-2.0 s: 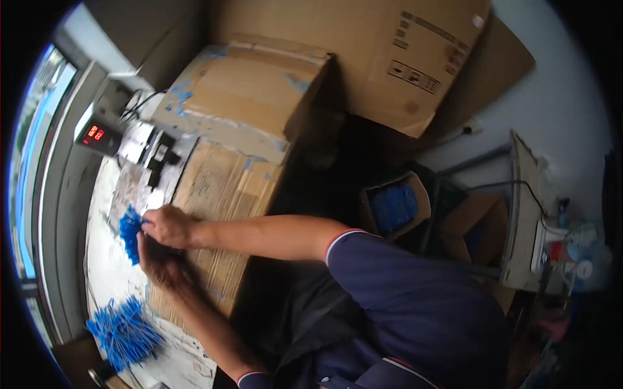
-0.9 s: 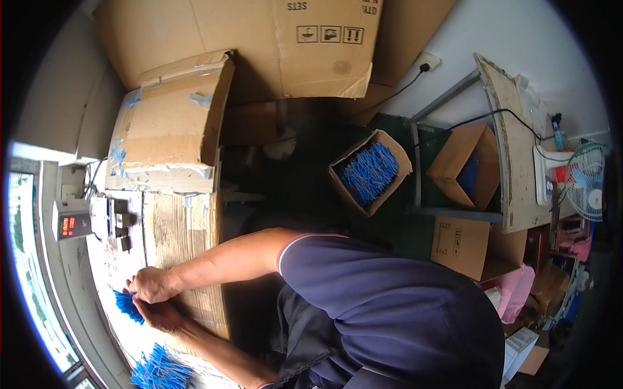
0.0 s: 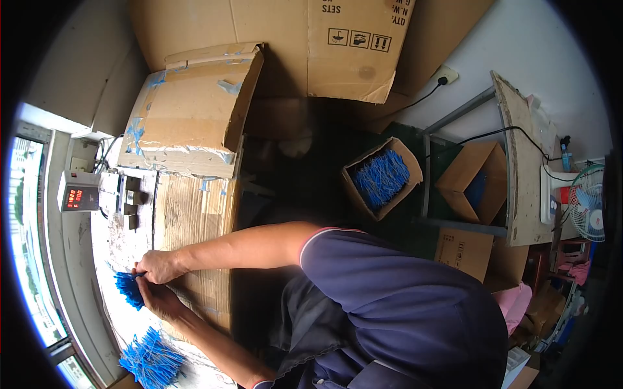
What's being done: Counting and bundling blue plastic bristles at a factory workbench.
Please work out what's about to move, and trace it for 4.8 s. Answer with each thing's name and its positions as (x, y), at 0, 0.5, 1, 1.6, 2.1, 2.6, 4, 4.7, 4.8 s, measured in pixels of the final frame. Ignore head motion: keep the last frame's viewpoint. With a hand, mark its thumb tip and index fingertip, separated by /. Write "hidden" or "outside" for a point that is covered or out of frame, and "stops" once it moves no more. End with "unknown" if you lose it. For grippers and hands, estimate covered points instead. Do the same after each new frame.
tight bundle of blue bristles: (128, 288) (144, 293) (140, 278) (152, 273) (147, 272) hidden hidden (206, 367) (215, 371)
left hand: (137, 284)/(133, 269) (153, 277)/(137, 267) (150, 264)/(142, 262) (158, 260)/(152, 259) (162, 260)/(157, 262) (162, 259)/(153, 254) (171, 280)/(156, 289) (215, 363)/(205, 376) (227, 367)/(217, 380)
right hand: (144, 281)/(137, 279) (157, 275)/(147, 281) (132, 248)/(134, 252) (110, 298)/(124, 283) (90, 267)/(109, 263) (152, 313)/(142, 291) (137, 279)/(147, 269) (197, 376)/(199, 367) (206, 382)/(205, 374)

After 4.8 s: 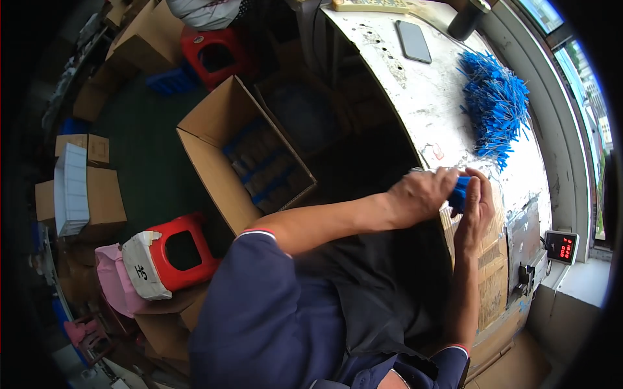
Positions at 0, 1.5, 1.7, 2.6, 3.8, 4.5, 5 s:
tight bundle of blue bristles: (458, 193) (290, 217) (271, 194) hidden hidden hidden hidden
left hand: (438, 190)/(449, 165) (285, 226)/(282, 219) (267, 205)/(264, 198) (255, 142)/(253, 138) (258, 141)/(253, 133) (296, 198)/(293, 201) (306, 199)/(305, 203)
right hand: (472, 180)/(467, 176) (397, 109)/(396, 95) (396, 108)/(395, 94) (407, 109)/(399, 88) (410, 107)/(404, 90) (402, 100)/(396, 83) (401, 100)/(397, 84)

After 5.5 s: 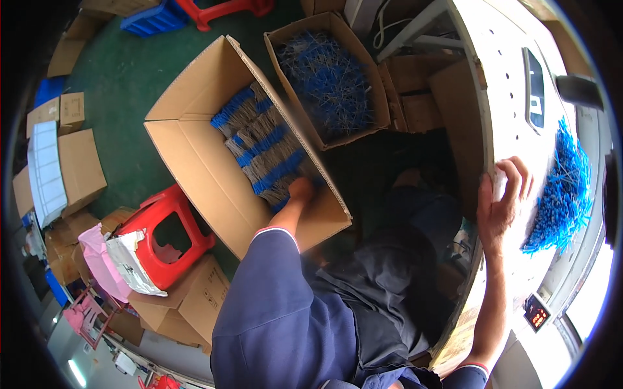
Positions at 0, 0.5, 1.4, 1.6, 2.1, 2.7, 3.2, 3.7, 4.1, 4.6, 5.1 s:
left hand: (308, 184)/(307, 185) (285, 159)/(283, 160) (521, 253)/(541, 252) (525, 228)/(549, 227) (532, 240)/(541, 244) (525, 225)/(548, 227) (537, 214)/(546, 212) (546, 203)/(554, 203) (547, 207)/(554, 198) (551, 206)/(559, 197) (531, 217)/(542, 212)
right hand: (492, 177)/(501, 161) (492, 201)/(502, 202) (513, 290)/(513, 287) stops

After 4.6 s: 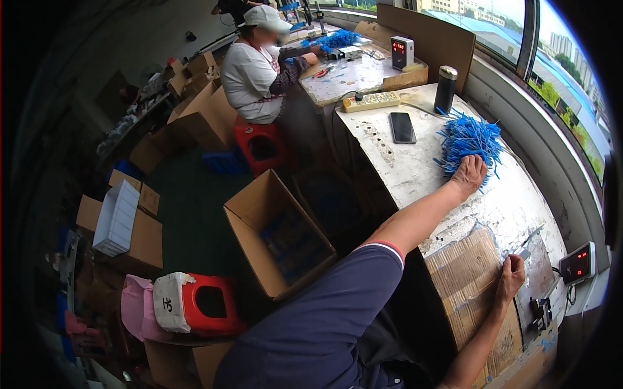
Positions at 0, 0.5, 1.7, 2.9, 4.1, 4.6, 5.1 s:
loose bunch of blue bristles: hidden hidden hidden (454, 201) (448, 210) (442, 211) (452, 215)
left hand: (476, 170)/(475, 159) (463, 190)/(469, 180) (462, 199)/(468, 195) (451, 206)/(462, 201) (458, 219)/(476, 211) (453, 226)/(470, 217) (443, 215)/(454, 210)
right hand: (509, 257)/(508, 256) (507, 256)/(506, 256) (505, 259)/(505, 258) (471, 193)/(474, 198) (452, 171)/(458, 180) (444, 167)/(449, 177) (483, 189)/(477, 195)

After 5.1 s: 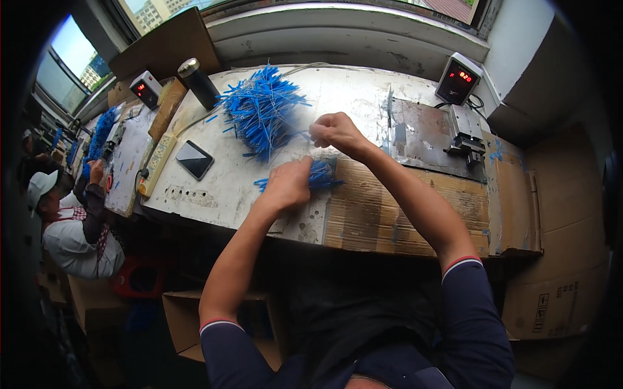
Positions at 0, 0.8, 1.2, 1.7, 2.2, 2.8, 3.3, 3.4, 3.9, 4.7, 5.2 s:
loose bunch of blue bristles: (308, 177) (297, 157) (321, 124) (338, 124) (339, 118) (329, 119) (336, 121) (342, 119) (331, 126) (316, 127) (381, 129)
left hand: (301, 185)/(305, 171) (308, 162)/(305, 140) (339, 120)/(331, 111) (358, 133)/(351, 119) (360, 128)/(351, 108) (344, 119)/(335, 106) (355, 123)/(345, 106) (358, 125)/(349, 108) (340, 121)/(332, 105) (327, 125)/(324, 102) (395, 142)/(394, 126)
right hand: (311, 127)/(311, 137) (353, 148)/(348, 154) (356, 150)/(370, 123) (350, 160)/(355, 129) (356, 154)/(372, 124) (359, 156)/(365, 155) (362, 153)/(362, 154) (362, 151)/(363, 153) (384, 143)/(385, 145) (339, 160)/(333, 152) (416, 117)/(414, 111)

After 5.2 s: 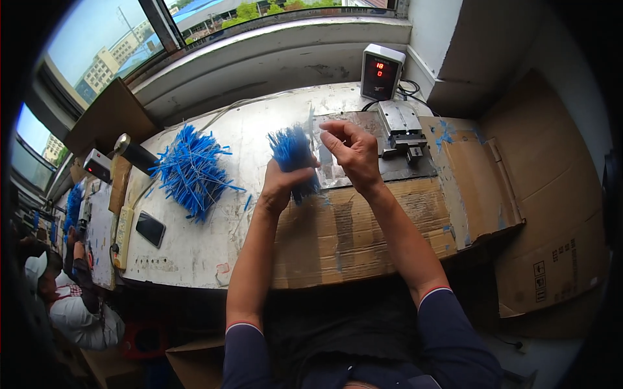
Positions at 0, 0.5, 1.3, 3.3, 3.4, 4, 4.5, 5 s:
loose bunch of blue bristles: (294, 161) (307, 167) (298, 163) (315, 156) (313, 154) (313, 158) (310, 151) (340, 136)
small bunch of blue bristles: hidden hidden hidden hidden hidden hidden (289, 180) (243, 179)
left hand: (311, 171)/(309, 153) (326, 177)/(322, 157) (302, 158)/(299, 149) (308, 163)/(308, 155) (305, 164)/(305, 156) (312, 175)/(312, 153) (307, 170)/(309, 160) (249, 190)/(238, 183)
right hand: (324, 138)/(322, 131) (311, 144)/(311, 137) (300, 176)/(294, 165) (314, 158)/(314, 148) (314, 159)/(314, 148) (314, 159)/(312, 150) (311, 154)/(313, 146) (330, 145)/(333, 136)

